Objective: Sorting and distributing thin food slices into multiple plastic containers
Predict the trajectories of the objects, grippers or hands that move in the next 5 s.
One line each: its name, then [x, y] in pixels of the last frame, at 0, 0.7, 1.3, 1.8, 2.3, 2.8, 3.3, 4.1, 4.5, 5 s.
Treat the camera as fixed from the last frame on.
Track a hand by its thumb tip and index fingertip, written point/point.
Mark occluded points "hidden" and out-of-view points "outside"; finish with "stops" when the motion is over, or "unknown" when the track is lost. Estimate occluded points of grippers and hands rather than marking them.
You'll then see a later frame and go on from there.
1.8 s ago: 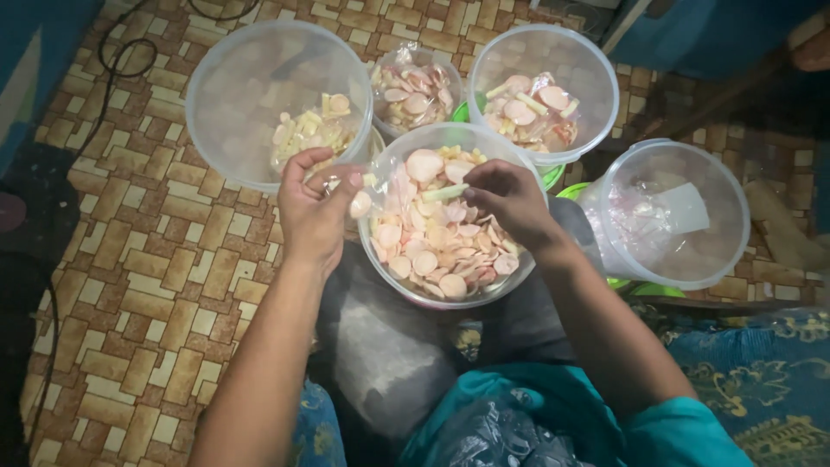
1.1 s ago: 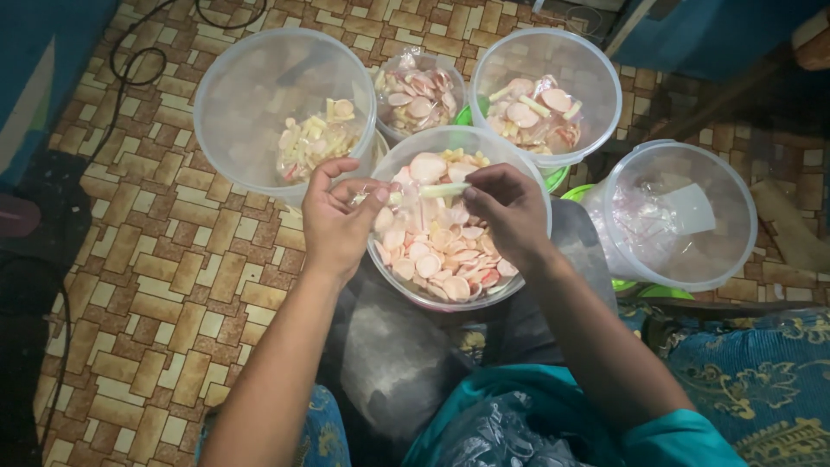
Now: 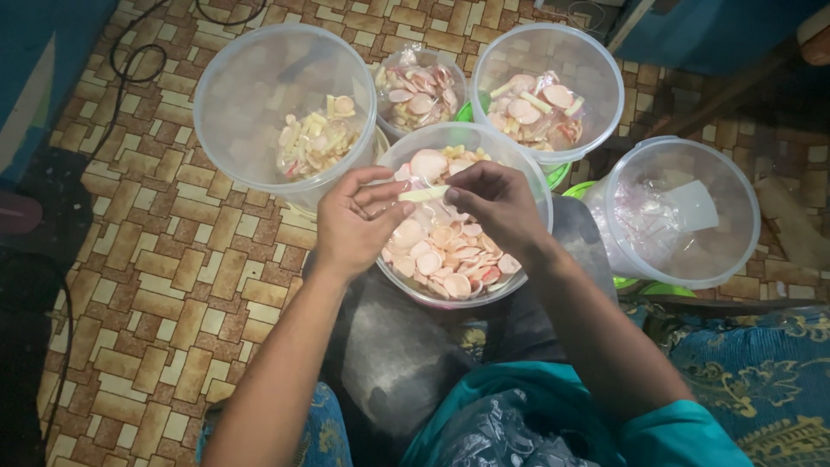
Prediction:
small clear plastic bag of crackers: [407, 223] [409, 228] [405, 234] [401, 240] [402, 245] [402, 251] [409, 252] [410, 204] [375, 187] [375, 189]
pale yellow cracker stick: [424, 195] [405, 209] [394, 238] [392, 233] [397, 231] [395, 244] [398, 253] [399, 194] [354, 177] [351, 179]
left hand: [412, 205]/[388, 170] [420, 210]/[413, 184] [412, 200]/[404, 185] [405, 198]/[404, 193] [404, 204]/[411, 211] [401, 208]/[406, 218] [408, 208]/[414, 218] [403, 207]/[391, 180] [370, 188]/[353, 166] [372, 189]/[357, 163]
right hand: [440, 194]/[445, 183] [425, 193]/[429, 183] [416, 210]/[420, 190] [410, 222]/[413, 208] [406, 224]/[407, 216] [412, 231]/[403, 227] [412, 229]/[409, 228] [467, 178]/[455, 165] [481, 238]/[470, 230] [445, 234]/[435, 219]

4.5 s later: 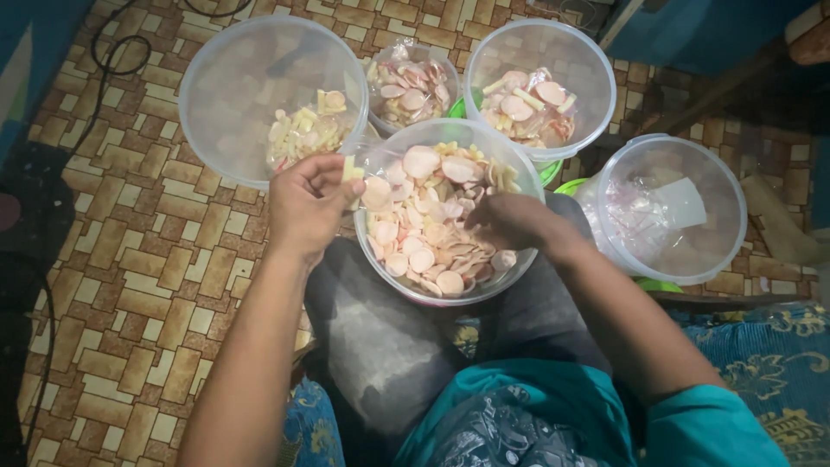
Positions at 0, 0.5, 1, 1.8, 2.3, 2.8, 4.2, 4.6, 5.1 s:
small clear plastic bag of crackers: [371, 182] [371, 184] [362, 186] [395, 204] [397, 214] [396, 213] [394, 218] [394, 207] [391, 199]
pale yellow cracker stick: [349, 171] [346, 174] [340, 179] [373, 206] [378, 209] [378, 210] hidden [377, 198] [369, 194]
round beige cracker slice: hidden hidden hidden [422, 182] hidden hidden [401, 215] [400, 216] [406, 207]
left hand: [366, 182]/[349, 160] [368, 184]/[352, 158] [367, 175]/[359, 165] [405, 214]/[397, 184] [407, 219]/[406, 189] [413, 212]/[414, 188] [401, 181]/[402, 174] [401, 207]/[385, 159] [401, 191]/[380, 159]
right hand: [477, 234]/[466, 226] [441, 230]/[431, 215] [462, 215]/[456, 206] [438, 182]/[439, 186] [427, 194]/[430, 207] [421, 206]/[422, 202] [423, 213]/[414, 196] [423, 205]/[422, 187] [427, 206]/[419, 192]

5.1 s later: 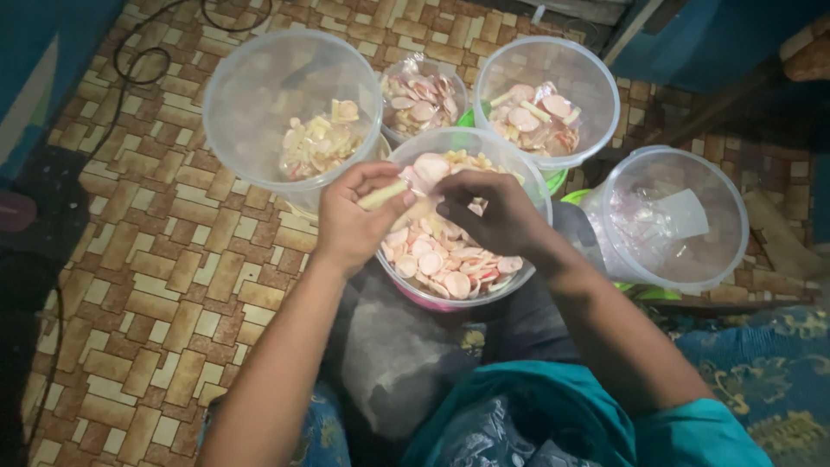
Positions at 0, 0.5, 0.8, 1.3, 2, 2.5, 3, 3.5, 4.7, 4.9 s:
small clear plastic bag of crackers: [403, 200] [389, 188] [390, 189] [410, 201] [411, 204] [412, 203] [461, 251] [483, 325] [508, 329] [507, 332]
pale yellow cracker stick: [383, 195] [363, 184] [365, 185] [384, 199] [388, 200] [389, 196] [432, 246] [455, 321] hidden hidden
round beige cracker slice: [418, 208] [401, 194] [402, 197] [417, 211] [420, 210] [424, 204] [470, 250] hidden hidden hidden
left hand: [413, 192]/[394, 162] [388, 180]/[369, 155] [390, 181]/[371, 156] [414, 204]/[398, 167] [414, 198]/[404, 169] [414, 188]/[405, 164] [451, 233]/[438, 211] [487, 318]/[464, 285] [501, 320]/[502, 316] [506, 324]/[505, 319]
right hand: [438, 206]/[431, 193] [462, 251]/[470, 249] [475, 244]/[474, 245] [463, 183]/[457, 169] [440, 194]/[438, 186] [440, 209]/[438, 195] [486, 254]/[488, 244] [520, 324]/[516, 326] [524, 322]/[520, 300] [519, 319]/[518, 296]

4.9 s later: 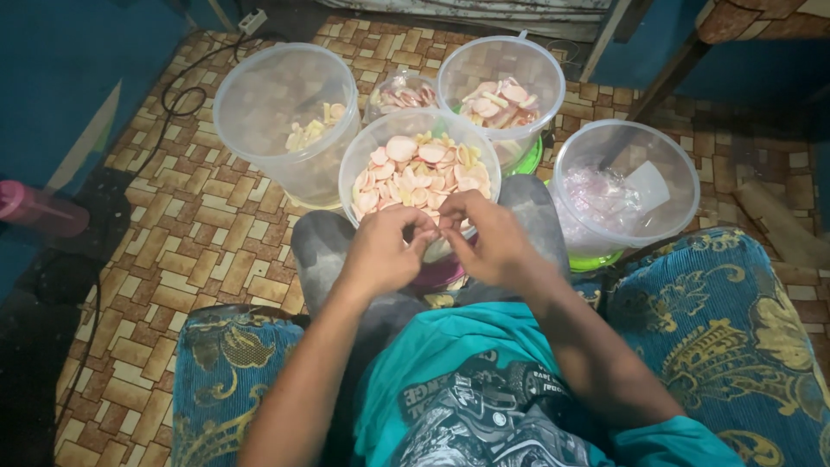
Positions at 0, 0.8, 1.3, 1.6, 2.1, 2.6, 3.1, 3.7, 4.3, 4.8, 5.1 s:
small clear plastic bag of crackers: [434, 244] [434, 249] [422, 249] [424, 244] [428, 249] [433, 247] [434, 248] [430, 245] [431, 240] [432, 233] [425, 229]
left hand: [432, 235]/[432, 233] [423, 233]/[428, 234] [409, 240]/[407, 242] [410, 238]/[409, 239] [420, 245]/[415, 239] [425, 244]/[417, 243] [423, 248]/[418, 242] [421, 238]/[425, 217] [418, 240]/[422, 220] [407, 232]/[411, 212] [394, 219]/[394, 203]
right hand: [446, 235]/[440, 210] [445, 240]/[441, 212] [430, 237]/[429, 215] [434, 241]/[431, 216] [430, 239]/[434, 221] [434, 240]/[442, 224] [436, 240]/[445, 227] [435, 237]/[450, 226] [437, 228]/[454, 227] [455, 216]/[474, 216] [448, 210]/[471, 202]

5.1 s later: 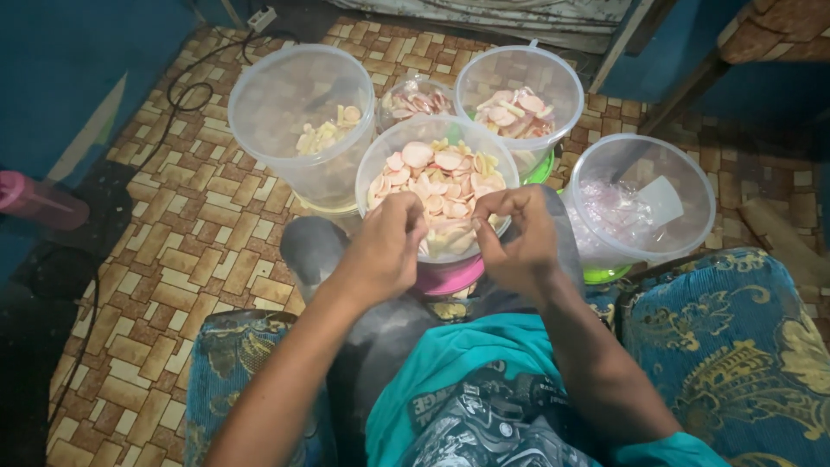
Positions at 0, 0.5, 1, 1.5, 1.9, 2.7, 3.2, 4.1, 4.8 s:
small clear plastic bag of crackers: [447, 237] [426, 246] [447, 176] [489, 145] [508, 108] [556, 92] [556, 92] hidden hidden
round beige cracker slice: hidden hidden [466, 172] [504, 136] [517, 94] hidden hidden hidden hidden
small clear plastic bag: hidden hidden hidden hidden hidden hidden [652, 178] [637, 141] [618, 113]
left hand: [421, 227]/[421, 211] [416, 231]/[416, 217] [455, 182]/[450, 158] [502, 114]/[499, 105] [507, 71]/[505, 70] [640, 236]/[653, 233] [637, 190]/[635, 191] [625, 149]/[629, 143] [620, 125]/[603, 135]
right hand: [475, 220]/[500, 213] [427, 231]/[426, 228] [470, 148]/[473, 149] [505, 118]/[504, 110] [631, 139]/[627, 110] [689, 159]/[684, 146] [674, 161]/[679, 151] [645, 146]/[656, 126] [634, 120]/[639, 117]

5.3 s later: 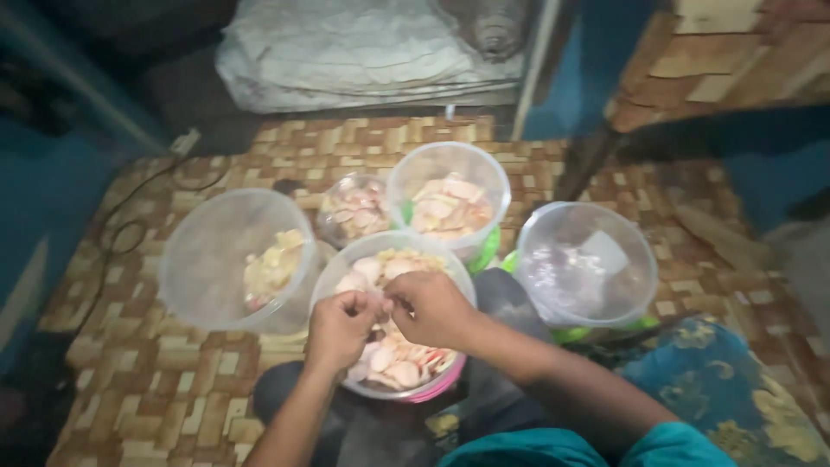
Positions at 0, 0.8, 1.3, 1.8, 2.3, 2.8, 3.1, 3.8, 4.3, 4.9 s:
small clear plastic bag: [379, 304] [339, 349] [327, 352] [329, 342] [302, 346] [310, 344] [321, 346] [312, 337] [309, 339] [281, 334]
round pale pink cracker slice: hidden hidden hidden hidden hidden [340, 323] [325, 341] [319, 336] [308, 360] [283, 341]
left hand: [383, 305]/[381, 311] [326, 341]/[328, 351] [329, 372]/[318, 319] [332, 357]/[312, 315] [292, 347]/[284, 325] [298, 353]/[293, 333] [314, 355]/[303, 336] [306, 327]/[307, 318] [310, 322]/[309, 314] [284, 324]/[270, 297]
right hand: [391, 301]/[388, 299] [340, 345]/[329, 335] [341, 330]/[336, 326] [338, 330]/[338, 325] [356, 363]/[354, 348] [343, 319]/[347, 308] [324, 340]/[328, 330] [321, 352]/[314, 323] [311, 372]/[302, 354] [340, 313]/[339, 303]

